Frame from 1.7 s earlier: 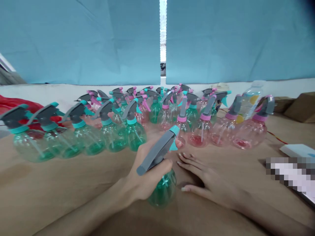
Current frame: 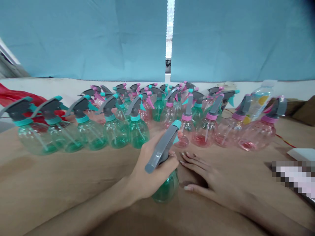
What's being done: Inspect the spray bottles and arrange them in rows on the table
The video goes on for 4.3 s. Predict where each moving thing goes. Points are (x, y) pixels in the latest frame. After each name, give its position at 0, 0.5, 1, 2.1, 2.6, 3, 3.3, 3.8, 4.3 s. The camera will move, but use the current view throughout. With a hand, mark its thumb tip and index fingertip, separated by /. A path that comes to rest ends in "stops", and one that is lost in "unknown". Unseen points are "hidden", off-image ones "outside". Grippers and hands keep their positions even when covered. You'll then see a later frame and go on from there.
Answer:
left hand: (174, 155)/(176, 153) (173, 157)/(169, 159) (174, 156)/(179, 150) unknown

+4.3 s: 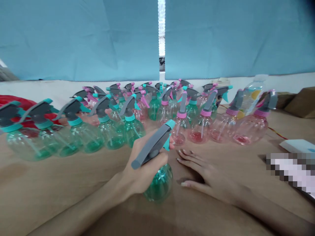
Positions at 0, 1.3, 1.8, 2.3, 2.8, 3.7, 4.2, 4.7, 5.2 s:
green spray bottle with gray trigger: (157, 170) (159, 168) (159, 168) (158, 169) (158, 169) (154, 151) (156, 131) (155, 127) (156, 124)
left hand: (163, 154)/(166, 156) (166, 149)/(166, 151) (167, 151)/(166, 150) (167, 150)/(167, 151) (164, 150)/(167, 148) (143, 164)/(138, 143) (142, 180)/(148, 168) (143, 180)/(148, 168) (151, 174)/(158, 169)

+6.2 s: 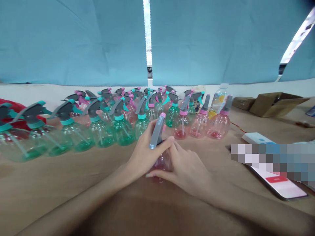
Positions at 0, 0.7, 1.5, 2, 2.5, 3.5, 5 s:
pink spray bottle with gray trigger: (159, 157) (147, 154) (145, 152) (144, 154) (145, 153) (146, 152) hidden
left hand: (170, 136)/(165, 121) (152, 141)/(158, 124) (151, 143)/(161, 130) (149, 144)/(157, 138) unknown
right hand: (149, 175)/(162, 148) (165, 177)/(163, 154) (168, 174)/(164, 153) stops

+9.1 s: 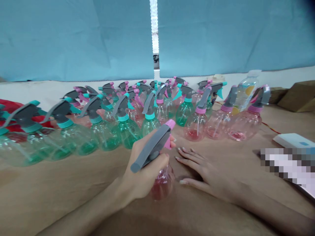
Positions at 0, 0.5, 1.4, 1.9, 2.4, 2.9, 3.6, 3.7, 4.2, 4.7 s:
pink spray bottle with gray trigger: (159, 170) (161, 169) (160, 170) (164, 169) (167, 169) (183, 165) (183, 152) (184, 151) (178, 129) (174, 123)

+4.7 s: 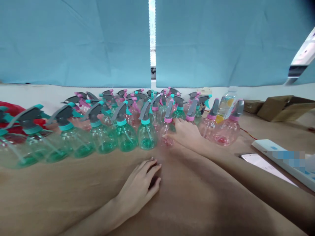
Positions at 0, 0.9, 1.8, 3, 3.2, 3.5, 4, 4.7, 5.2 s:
pink spray bottle with gray trigger: (190, 119) (190, 127) (188, 179) (141, 166) (139, 166) (137, 166) (138, 164) stops
left hand: (157, 178)/(162, 168) (169, 174)/(176, 171) (191, 155)/(184, 131) (148, 153)/(149, 152) (148, 153)/(150, 151) (148, 154)/(151, 152) (151, 151)/(150, 151) stops
right hand: (166, 133)/(172, 125) (183, 125)/(191, 122) (166, 180)/(174, 158) (173, 182)/(167, 164) stops

